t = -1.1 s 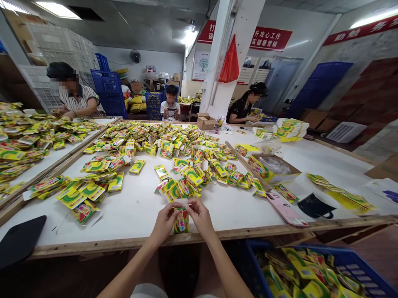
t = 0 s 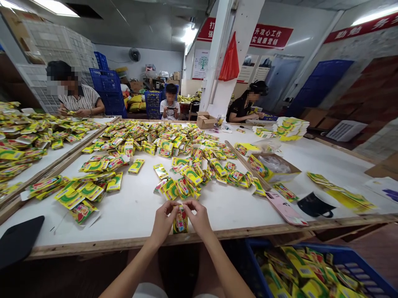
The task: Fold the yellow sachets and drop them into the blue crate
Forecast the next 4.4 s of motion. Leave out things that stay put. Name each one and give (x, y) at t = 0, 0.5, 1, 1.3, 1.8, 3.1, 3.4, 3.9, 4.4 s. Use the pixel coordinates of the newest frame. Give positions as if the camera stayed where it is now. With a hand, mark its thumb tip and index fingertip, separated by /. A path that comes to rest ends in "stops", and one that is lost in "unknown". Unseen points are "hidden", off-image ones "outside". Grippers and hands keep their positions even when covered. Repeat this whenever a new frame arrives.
yellow sachet: (180, 219) (195, 219) hidden hidden hidden hidden hidden hidden hidden
yellow sachet: hidden hidden (169, 194) (166, 212) (174, 221) (221, 224) hidden hidden hidden
yellow sachet: hidden hidden hidden hidden hidden (169, 187) (172, 187) (169, 222) (167, 221)
left hand: (179, 207)/(180, 206) (177, 205)/(179, 200) (169, 201)/(168, 190) (167, 213)/(164, 206) (172, 213)/(173, 208) (160, 202)/(168, 194) (164, 188)/(168, 188) (167, 210)/(165, 202) (165, 214)/(167, 207)
right hand: (184, 205)/(183, 206) (203, 214)/(201, 212) (234, 231)/(233, 226) (174, 224)/(170, 213) (180, 213)/(179, 209) (226, 220)/(224, 217) (281, 241)/(280, 237) (174, 214)/(175, 206) (174, 209)/(171, 206)

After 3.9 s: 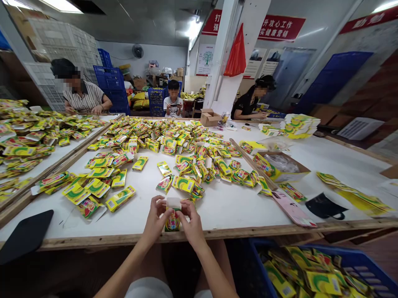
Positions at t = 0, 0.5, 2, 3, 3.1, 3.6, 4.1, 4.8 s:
yellow sachet: (183, 184) (183, 184) (183, 184) (183, 184) (183, 184) (183, 184) (175, 186) (179, 211)
left hand: (171, 207)/(168, 199) (169, 211)/(171, 205) (173, 208)/(174, 206) (182, 210)/(185, 206) (182, 209)/(185, 207) (182, 209)/(184, 206) (189, 202)/(186, 192) (179, 213)/(176, 198)
right hand: (178, 212)/(179, 203) (178, 207)/(175, 203) (185, 213)/(184, 206) (188, 207)/(185, 206) (188, 207)/(185, 206) (188, 207)/(185, 207) (273, 236)/(273, 231) (188, 207)/(192, 200)

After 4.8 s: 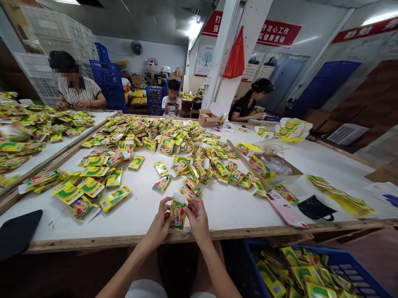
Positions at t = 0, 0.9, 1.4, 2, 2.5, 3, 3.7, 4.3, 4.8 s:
yellow sachet: (162, 184) (162, 184) (162, 184) (162, 183) (166, 216) (168, 218) (168, 219) (172, 218) hidden
yellow sachet: (115, 198) (115, 198) (115, 198) (115, 198) (115, 198) (115, 198) (115, 198) (115, 198) (145, 202)
left hand: (176, 214)/(173, 198) (174, 210)/(177, 207) (174, 211)/(177, 208) (158, 191)/(160, 191) (164, 199)/(165, 200) (167, 207)/(170, 205) (168, 204)/(169, 204) (160, 208)/(163, 201) (146, 197)/(143, 189)
right hand: (185, 207)/(189, 200) (180, 210)/(177, 207) (179, 209)/(176, 208) (270, 239)/(271, 235) (175, 205)/(178, 199) (176, 203)/(175, 201) (173, 202)/(171, 204) (182, 211)/(180, 209) (224, 223)/(225, 220)

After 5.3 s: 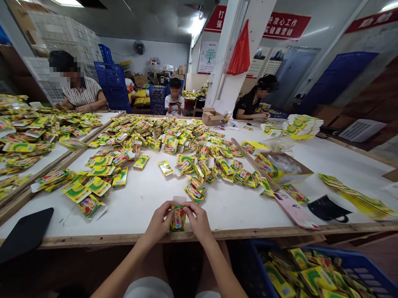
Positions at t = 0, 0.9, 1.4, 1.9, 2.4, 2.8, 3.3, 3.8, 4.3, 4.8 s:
yellow sachet: (178, 218) (177, 220) (306, 263) hidden hidden hidden hidden hidden hidden hidden
yellow sachet: hidden (154, 175) (158, 176) (180, 219) (183, 218) (182, 217) (223, 218) hidden hidden hidden
yellow sachet: hidden hidden hidden hidden hidden hidden (194, 194) (193, 194) (182, 213) (184, 219)
left hand: (175, 209)/(180, 207) (176, 210)/(179, 208) (160, 181)/(159, 176) (178, 209)/(181, 205) (182, 209)/(185, 205) (182, 204)/(182, 204) (178, 209)/(178, 201) (177, 207)/(177, 206) (181, 210)/(177, 196) (182, 206)/(183, 199)
right hand: (185, 207)/(181, 206) (181, 209)/(179, 208) (287, 243)/(286, 234) (188, 211)/(187, 205) (189, 208)/(185, 205) (187, 203)/(184, 202) (230, 216)/(227, 213) (197, 187)/(202, 189) (189, 212)/(191, 200) (189, 204)/(187, 199)

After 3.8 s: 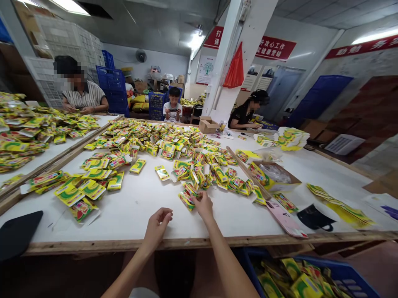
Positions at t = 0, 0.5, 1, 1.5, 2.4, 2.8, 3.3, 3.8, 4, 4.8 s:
yellow sachet: (188, 200) (177, 219) (179, 224) (179, 224) hidden hidden hidden hidden hidden hidden
yellow sachet: (192, 190) (192, 190) (192, 190) (192, 190) (184, 199) (181, 218) (187, 222) (189, 219) stops
left hand: (171, 213)/(172, 212) (176, 216)/(172, 202) (177, 212)/(178, 205) (179, 210)/(179, 210) (173, 211)/(170, 206) (179, 218)/(177, 207) (183, 216)/(185, 212) (186, 214)/(187, 207) (186, 213)/(186, 206) (186, 214)/(189, 210)
right hand: (192, 193)/(197, 195) (183, 218)/(186, 206) (184, 210)/(182, 205) (184, 209)/(182, 210) (183, 208)/(187, 198) (184, 214)/(185, 204) (191, 216)/(193, 207) (194, 215)/(195, 207) (194, 215)/(193, 207) (193, 213)/(190, 211)

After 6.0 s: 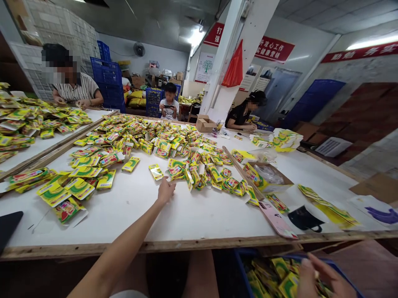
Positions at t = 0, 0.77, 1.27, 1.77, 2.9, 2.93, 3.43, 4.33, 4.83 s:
yellow sachet: hidden (175, 175) (175, 175) (175, 175) (176, 179) (175, 182) (163, 225) (159, 227) (167, 228)
left hand: (175, 185)/(171, 178) (164, 207)/(165, 206) (164, 217)/(166, 214) (167, 215)/(168, 213) (168, 181)/(170, 182) (167, 182)/(168, 183) (161, 208)/(165, 206) (161, 213)/(162, 212) (159, 215)/(161, 207)
right hand: (301, 256)/(304, 250) (175, 215)/(178, 208) (173, 211)/(170, 212) (172, 215)/(171, 214) unknown

